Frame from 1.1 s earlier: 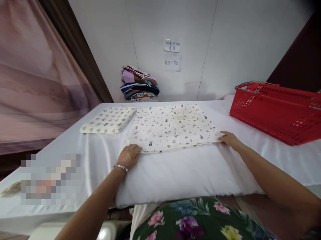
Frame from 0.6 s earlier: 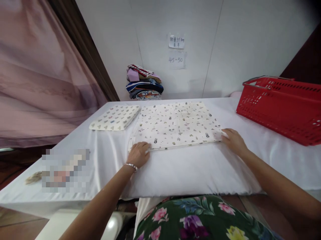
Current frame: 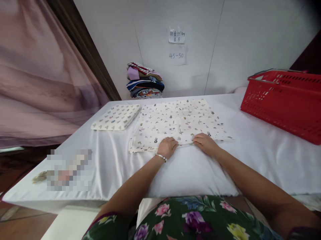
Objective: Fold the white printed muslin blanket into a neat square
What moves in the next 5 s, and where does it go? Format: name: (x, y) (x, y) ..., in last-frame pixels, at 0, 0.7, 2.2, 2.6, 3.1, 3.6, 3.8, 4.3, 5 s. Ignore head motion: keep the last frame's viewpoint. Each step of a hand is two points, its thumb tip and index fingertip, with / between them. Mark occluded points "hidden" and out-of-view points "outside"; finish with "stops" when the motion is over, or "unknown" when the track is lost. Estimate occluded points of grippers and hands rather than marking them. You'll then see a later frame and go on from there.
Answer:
left hand: (177, 145)/(178, 145) (177, 146)/(178, 145) (184, 143)/(185, 146) (184, 146)/(186, 145) (185, 146)/(186, 145) (177, 145)/(179, 147) (177, 147)/(178, 149) (179, 145)/(183, 143) (185, 144)/(188, 144)
right hand: (194, 142)/(192, 142) (196, 144)/(192, 143) (195, 140)/(192, 140) (195, 142)/(191, 141) (195, 142)/(192, 141) (197, 142)/(193, 142) (196, 142)/(193, 142) (196, 143)/(192, 143) (219, 139)/(212, 135)

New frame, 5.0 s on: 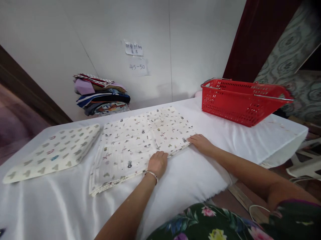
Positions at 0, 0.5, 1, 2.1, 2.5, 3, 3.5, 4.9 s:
right hand: (194, 142)/(187, 141) (199, 140)/(196, 139) (195, 138)/(193, 139) (199, 140)/(193, 139) (199, 139)/(193, 139) (198, 138)/(193, 138) (198, 141)/(193, 140) (202, 142)/(196, 140)

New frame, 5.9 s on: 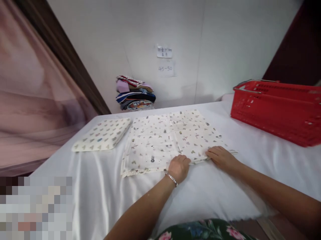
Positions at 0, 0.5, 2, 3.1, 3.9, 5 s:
left hand: (188, 166)/(190, 164) (187, 167)/(188, 166) (120, 177)/(126, 170) (122, 181)/(122, 183) (117, 183)/(122, 182) (121, 177)/(121, 179)
right hand: (212, 157)/(206, 156) (206, 160)/(199, 159) (198, 167)/(191, 164) (127, 176)/(129, 177) (125, 179)/(128, 178) (130, 180)/(127, 182)

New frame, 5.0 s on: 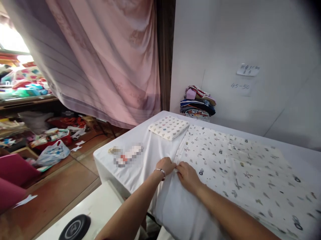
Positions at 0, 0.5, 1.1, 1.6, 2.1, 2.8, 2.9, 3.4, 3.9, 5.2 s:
white printed muslin blanket: (232, 165) (233, 165) (227, 161) (238, 162) (234, 162) (259, 166) (267, 173) (271, 174) (273, 174) (272, 176)
left hand: (174, 165)/(171, 166) (170, 163)/(169, 163) (173, 158)/(170, 156) (187, 150)/(182, 147) unknown
right hand: (180, 173)/(177, 173) (203, 186)/(195, 181) outside (227, 175)/(219, 170) (182, 159)/(180, 150) (312, 172)/(295, 166) outside outside outside outside

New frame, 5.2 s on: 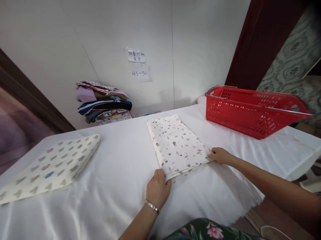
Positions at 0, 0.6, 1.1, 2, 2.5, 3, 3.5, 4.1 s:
white printed muslin blanket: (177, 145) (156, 155) (154, 155) (157, 158) (158, 167) (140, 107) (150, 144) (151, 148)
left hand: (165, 180)/(165, 178) (112, 173)/(113, 171) (154, 206)/(164, 191) (152, 208)/(164, 195) (94, 211)/(98, 195) (77, 103)/(74, 98) (110, 172)/(109, 169) (100, 192)/(110, 177)
right hand: (209, 157)/(213, 157) (165, 197)/(163, 198) (161, 203)/(159, 204) (183, 131)/(183, 130) (201, 142)/(196, 142) (181, 87)/(180, 85) unknown

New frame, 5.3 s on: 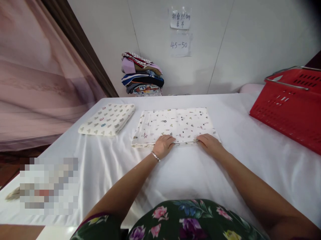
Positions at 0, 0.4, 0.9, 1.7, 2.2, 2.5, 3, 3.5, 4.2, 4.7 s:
left hand: (173, 143)/(175, 140) (175, 143)/(176, 141) (174, 144)/(177, 143) (177, 142)/(181, 142) (185, 142)/(186, 143) (184, 143)/(185, 144) (184, 142)/(184, 143) (184, 141)/(184, 143) (184, 141)/(185, 140) (184, 135)/(185, 129)

